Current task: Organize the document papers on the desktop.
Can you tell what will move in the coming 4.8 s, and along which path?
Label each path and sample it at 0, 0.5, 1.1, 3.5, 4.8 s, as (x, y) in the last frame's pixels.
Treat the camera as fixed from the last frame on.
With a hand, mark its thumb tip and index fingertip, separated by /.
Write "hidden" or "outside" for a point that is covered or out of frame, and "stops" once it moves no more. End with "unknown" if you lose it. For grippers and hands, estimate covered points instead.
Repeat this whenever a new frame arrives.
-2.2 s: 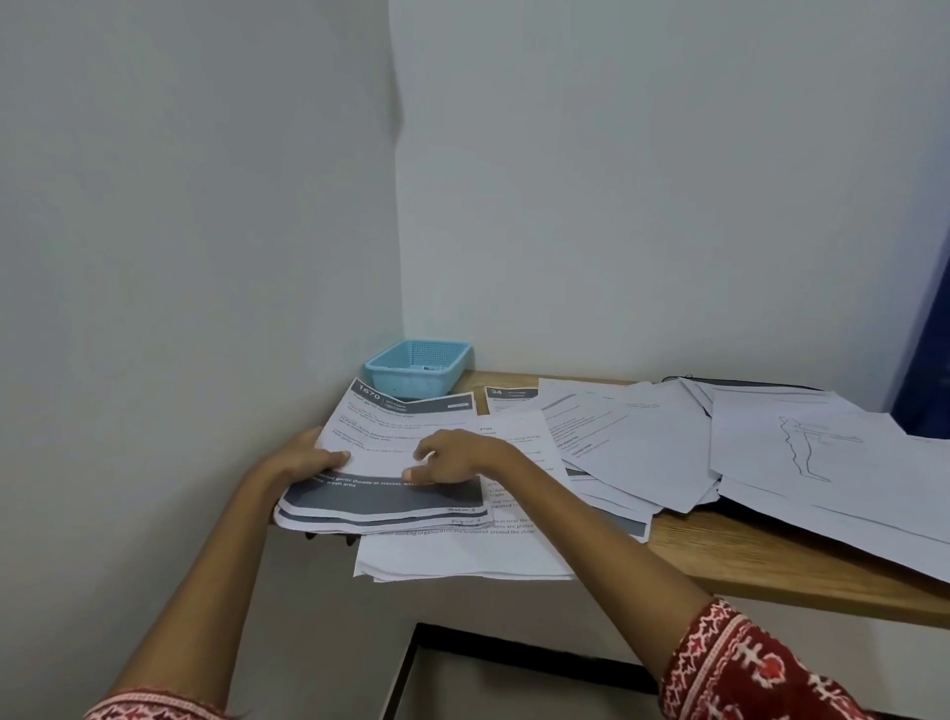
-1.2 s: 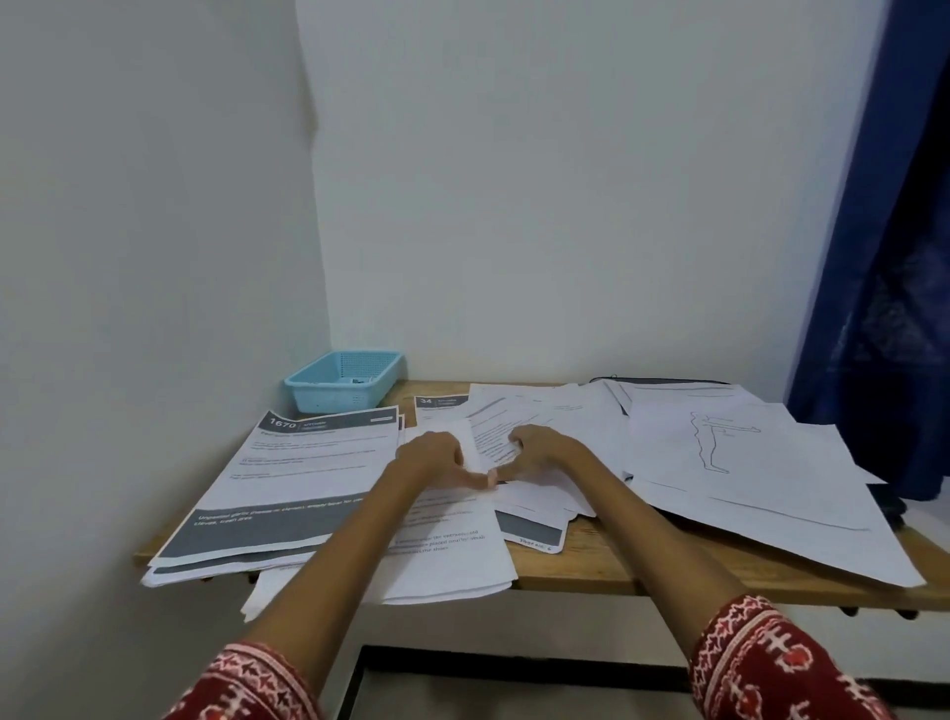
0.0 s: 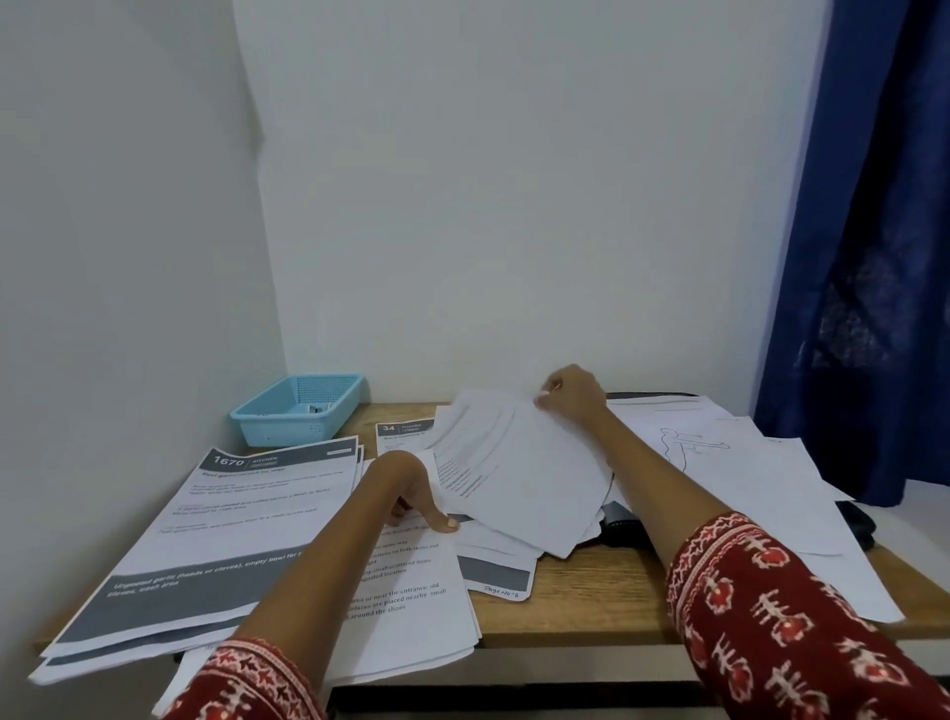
small-print resume pages: (522, 463) (520, 336) (483, 439) (703, 451) (626, 418)
sheets with human figure drawings: (735, 482) (735, 482) (735, 482) (926, 336) (737, 480)
left hand: (453, 525)/(412, 512) (443, 435)/(433, 476) (394, 441)/(404, 442) (620, 438)/(606, 398) (608, 428)/(617, 407)
right hand: (541, 401)/(542, 396) (605, 340)/(599, 339) (568, 409)/(560, 404) outside (771, 443)/(777, 444)

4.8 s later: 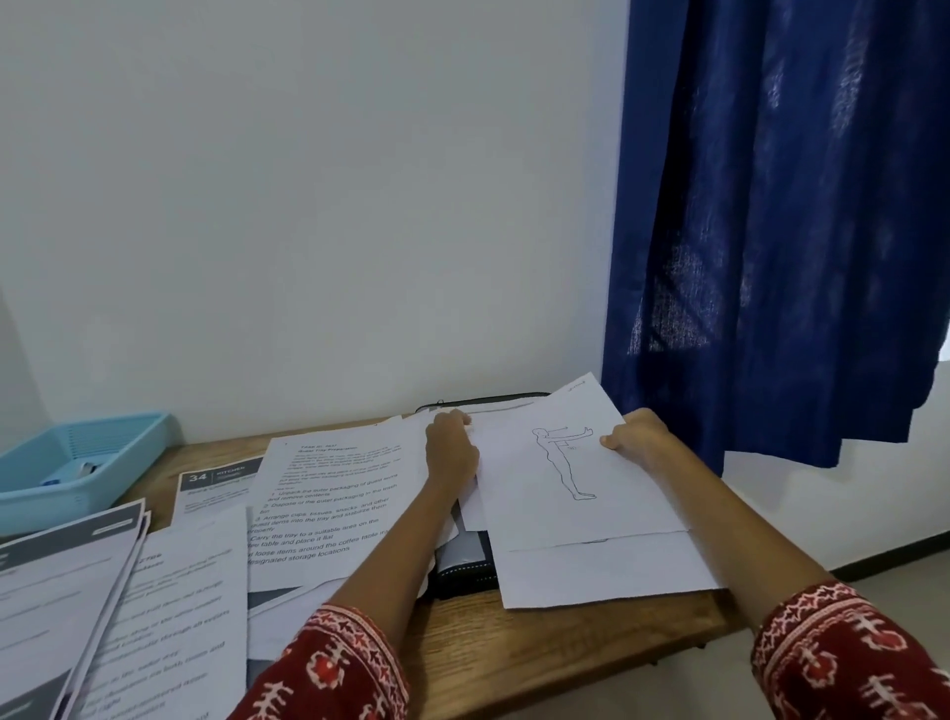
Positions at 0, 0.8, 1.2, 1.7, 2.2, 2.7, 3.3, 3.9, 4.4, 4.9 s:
snack tray instruction sheet: (330, 497) (330, 497) (330, 497) (330, 497) (329, 503) (321, 495) (326, 504) (318, 506) (306, 501) (321, 380)
left hand: (454, 447)/(464, 422) (530, 529)/(510, 450) (428, 452)/(418, 441) (279, 537)/(262, 515) (241, 522)/(241, 509) (231, 522)/(242, 504) (242, 512)/(246, 494) (281, 497)/(257, 465) (245, 505)/(224, 491) (201, 478)/(209, 486)
right hand: (607, 441)/(613, 440) (601, 463)/(636, 434) (522, 407)/(541, 411) (394, 495)/(428, 456) (386, 488)/(418, 453) (422, 451)/(410, 451) (369, 488)/(394, 459) (328, 498)/(378, 460) (343, 465)/(383, 438) (407, 376)/(410, 368)

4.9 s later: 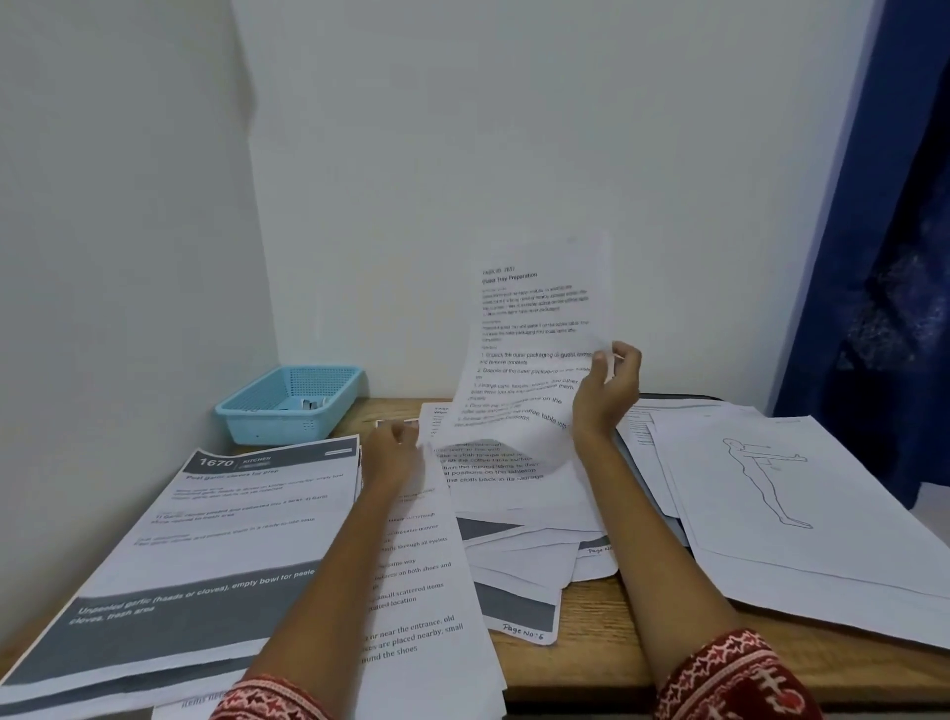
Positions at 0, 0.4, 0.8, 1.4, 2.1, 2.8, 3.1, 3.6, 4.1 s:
gray-banded papers numbered 1670: (211, 557) (211, 557) (211, 557) (211, 557) (211, 557) (211, 557) (211, 557) (117, 579) (137, 568)
snack tray instruction sheet: (531, 349) (456, 441) (418, 469) (421, 472) (407, 494) (414, 444) (407, 569) (257, 655) (285, 666)
large-print table cleaning instruction sheet: (512, 478) (513, 466) (513, 455) (559, 333) (445, 452) (432, 384) (516, 476) (434, 551) (344, 578)
left hand: (408, 423)/(410, 432) (406, 426)/(404, 415) (360, 452)/(363, 440) (361, 457)/(357, 445) (373, 445)/(367, 438) (385, 385)/(379, 387) (381, 528)/(344, 476) (253, 489)/(286, 479) (283, 480)/(301, 468)
right hand: (604, 356)/(605, 349) (510, 396)/(515, 413) (517, 457)/(560, 440) (595, 368)/(597, 366) (480, 456)/(499, 418) (480, 376)/(478, 362) (540, 439)/(526, 405) (479, 503)/(496, 449) (374, 521)/(408, 456)

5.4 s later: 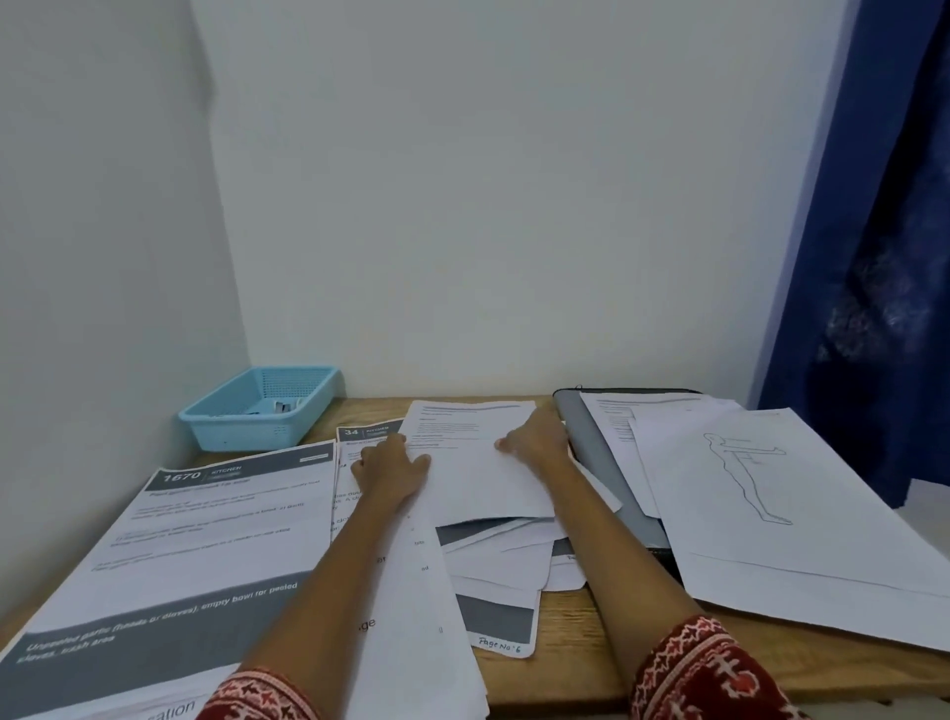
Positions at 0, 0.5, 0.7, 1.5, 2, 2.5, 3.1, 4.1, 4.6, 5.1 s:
sheets with human figure drawings: (769, 497) (769, 497) (769, 497) (769, 497) (769, 497) (748, 499) (828, 475) (843, 466) (926, 382) (790, 514)
resume pages with thin gray headers: (478, 457) (496, 361) (485, 360) (463, 416) (436, 412) (505, 392) (557, 428) (572, 391) (707, 467) (628, 439)
left hand: (423, 450)/(398, 434) (379, 400)/(390, 416) (379, 383)/(401, 398) (352, 418)/(359, 417) (375, 392)/(378, 398) (435, 401)/(433, 383) (482, 433)/(480, 418) (515, 416)/(498, 403) (637, 462)/(578, 415) (617, 454)/(608, 445)
right hand: (499, 443)/(544, 412) (572, 352)/(578, 349) (559, 354)/(570, 352) (549, 377)/(550, 374) (496, 374)/(507, 369) (772, 432)/(821, 425) (931, 469)/(934, 468) (918, 455)/(920, 462) outside (844, 478)/(854, 451)

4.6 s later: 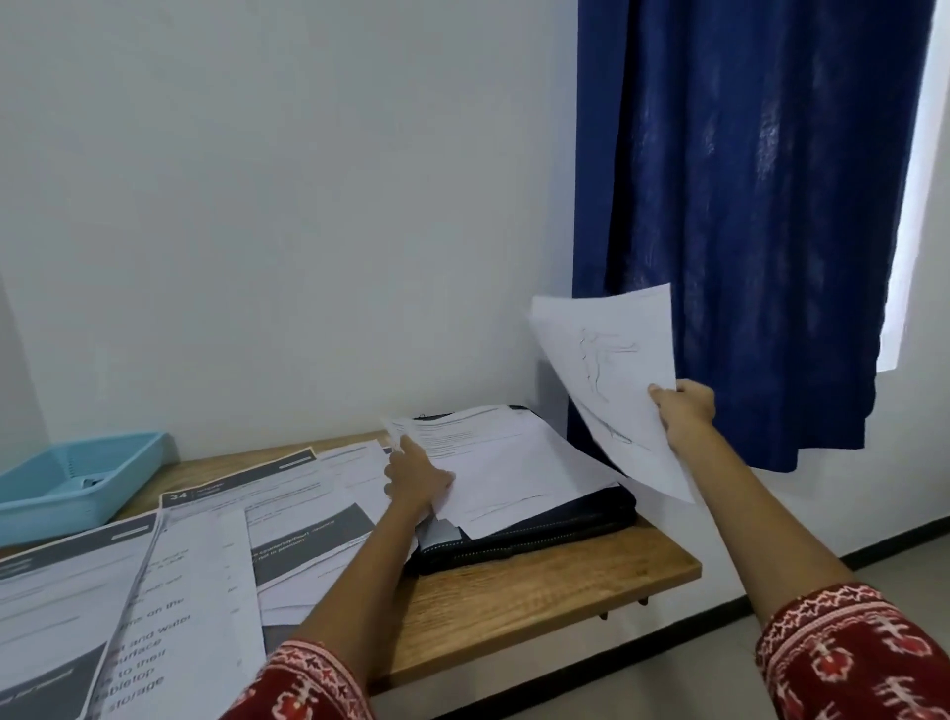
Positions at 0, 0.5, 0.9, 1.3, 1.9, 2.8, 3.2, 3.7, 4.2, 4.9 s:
sheets with human figure drawings: (612, 379) (553, 493) (528, 494) stops
resume pages with thin gray headers: (505, 468) (440, 457) stops
gray-banded sheet numbered 34: (279, 517) (279, 517) (279, 517) (247, 526) (216, 517) (190, 395) outside outside outside outside
left hand: (452, 474)/(403, 441) (435, 471)/(431, 464) (372, 460)/(370, 450) (216, 542)/(213, 522) (211, 553)/(200, 540) (84, 534)/(90, 553) outside (37, 669)/outside (148, 560)/(137, 553) (251, 531)/(237, 524)
right hand: (654, 390)/(664, 399) (600, 458)/(609, 436) (495, 413)/(502, 393) (318, 493)/(362, 473) (356, 419)/(344, 415) (338, 383)/(323, 359) (148, 558)/(125, 547) (85, 598)/(109, 584) (339, 487)/(359, 458) (317, 511)/(381, 460)

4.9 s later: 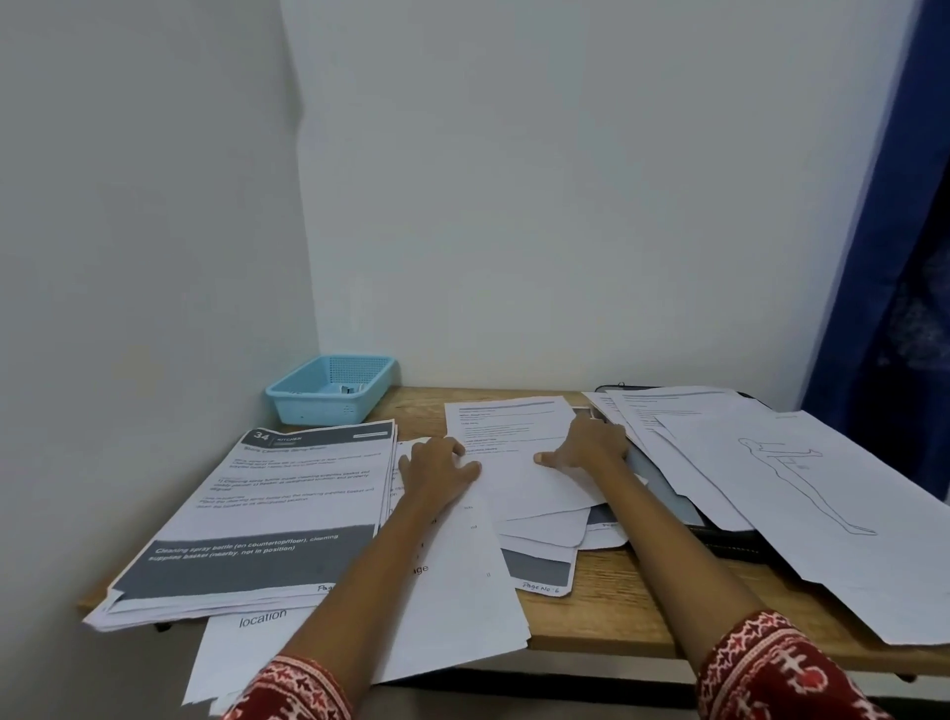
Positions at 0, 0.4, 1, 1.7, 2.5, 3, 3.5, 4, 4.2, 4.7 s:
printed resume sheet: (520, 453) (521, 453) (525, 452) (528, 430) (445, 408) (441, 408) (459, 436) (455, 452) (451, 450) (418, 430)
printed resume sheet: hidden hidden hidden (531, 525) (536, 466) (533, 436) (599, 305) (477, 434) (451, 437) (409, 416)
printed resume sheet: hidden hidden hidden hidden hidden hidden (537, 479) (537, 479) (537, 479) (531, 453)
left hand: (474, 457)/(460, 448) (471, 455)/(456, 447) (469, 454)/(455, 447) (466, 451)/(453, 444) (397, 427)/(391, 410) (389, 438)/(384, 424) (398, 449)/(396, 439) (404, 409)/(412, 438) (392, 430)/(382, 422) (356, 415)/(357, 421)
right hand: (529, 454)/(589, 419) (545, 443)/(589, 423) (546, 442)/(587, 421) (590, 412)/(587, 416) (534, 441)/(583, 432) (581, 426)/(585, 421) (679, 305)/(672, 296) (531, 401)/(529, 395) (542, 395)/(539, 395) (542, 442)/(572, 411)

